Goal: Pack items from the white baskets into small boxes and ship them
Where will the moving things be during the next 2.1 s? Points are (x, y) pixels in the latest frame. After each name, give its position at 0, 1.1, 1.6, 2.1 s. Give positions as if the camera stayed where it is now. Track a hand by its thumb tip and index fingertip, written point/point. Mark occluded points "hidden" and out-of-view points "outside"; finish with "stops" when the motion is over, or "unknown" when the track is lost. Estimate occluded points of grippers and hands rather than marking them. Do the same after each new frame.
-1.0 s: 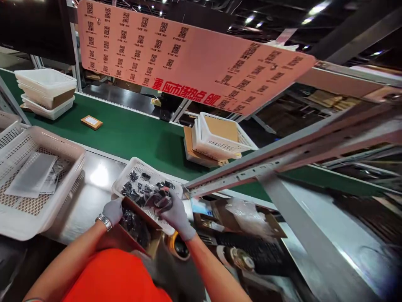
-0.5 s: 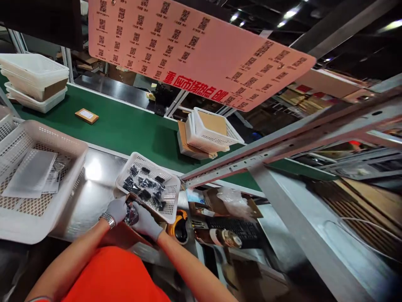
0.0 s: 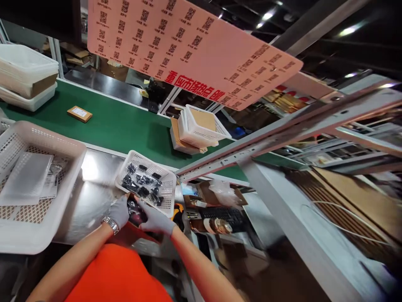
bunch of bagged black parts: (148, 191) hidden hidden (166, 204)

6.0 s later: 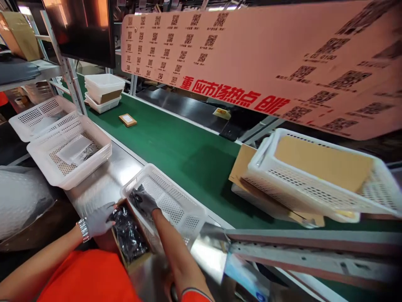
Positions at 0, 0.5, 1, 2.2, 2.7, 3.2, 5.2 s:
small cardboard box: (129, 235) (128, 230) (129, 229) hidden (128, 231) (124, 227) (129, 229)
bunch of bagged black parts: (136, 197) (143, 199) (120, 221) hidden hidden hidden hidden
bagged black parts: hidden (128, 191) (128, 191) hidden (147, 199) (124, 224) hidden
left hand: (113, 225)/(118, 209) (113, 207)/(119, 197) (115, 214)/(124, 208) unknown
right hand: (139, 204)/(135, 196) (146, 213)/(142, 202) (117, 222)/(118, 205) unknown

